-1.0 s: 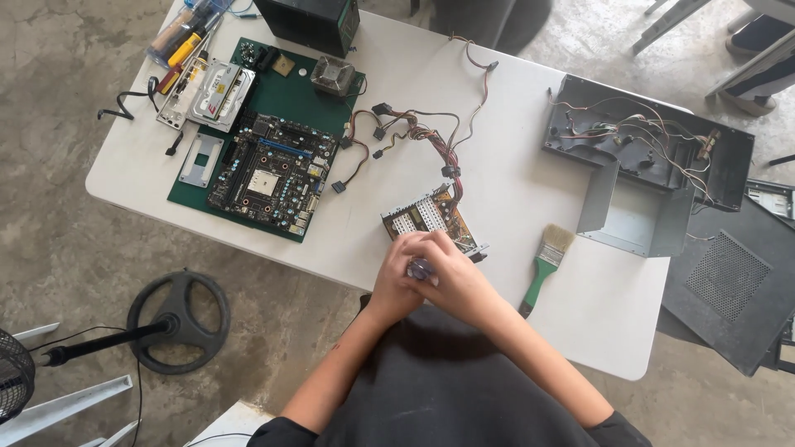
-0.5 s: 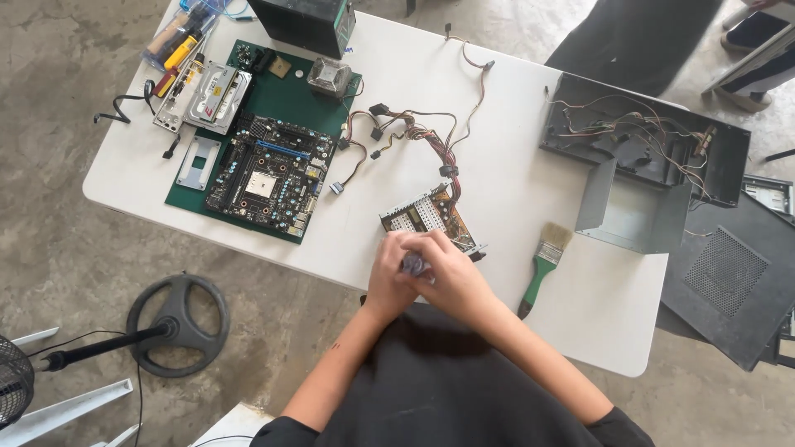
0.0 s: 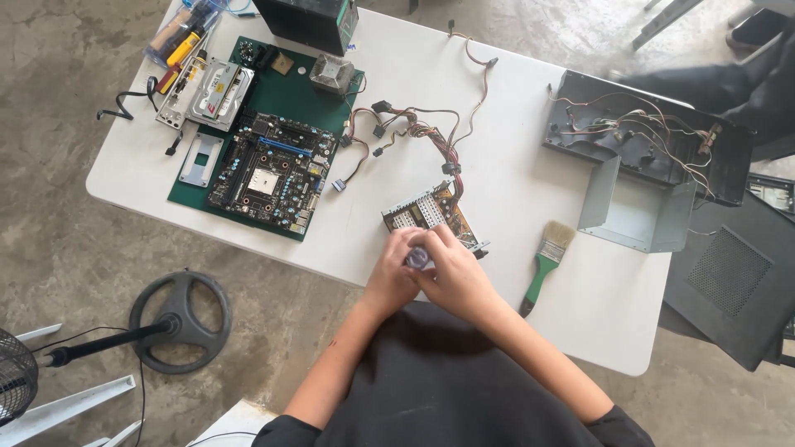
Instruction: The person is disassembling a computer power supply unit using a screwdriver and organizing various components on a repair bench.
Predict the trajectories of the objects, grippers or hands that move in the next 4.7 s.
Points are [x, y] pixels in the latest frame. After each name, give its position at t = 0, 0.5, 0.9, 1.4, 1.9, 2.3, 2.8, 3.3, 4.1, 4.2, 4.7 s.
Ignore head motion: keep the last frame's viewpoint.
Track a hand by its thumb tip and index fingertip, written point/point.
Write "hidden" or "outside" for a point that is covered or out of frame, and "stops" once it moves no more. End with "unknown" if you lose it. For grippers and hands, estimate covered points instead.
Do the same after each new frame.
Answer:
screwdriver with clear purple and black handle: [417, 257] [429, 244] [457, 233] [494, 228] [432, 252] [340, 218] [341, 194] [347, 184] stops
left hand: [421, 265]/[425, 242] [402, 268]/[400, 239] [413, 268]/[408, 252] [375, 255]/[380, 249] [237, 102]/[242, 101] [226, 41]/[231, 34] [244, 176]/[249, 167] [239, 35]/[246, 29] [216, 13]/[225, 7] [195, 22]/[205, 15] [329, 219]/[339, 220]
right hand: [410, 270]/[411, 243] [423, 256]/[425, 231] [451, 239]/[463, 218] [514, 223]/[524, 211] [462, 258]/[461, 255] [333, 251]/[339, 240] [322, 231]/[312, 213] [335, 236]/[344, 213] [341, 237]/[347, 219] [342, 236]/[348, 218] [430, 287]/[436, 276]

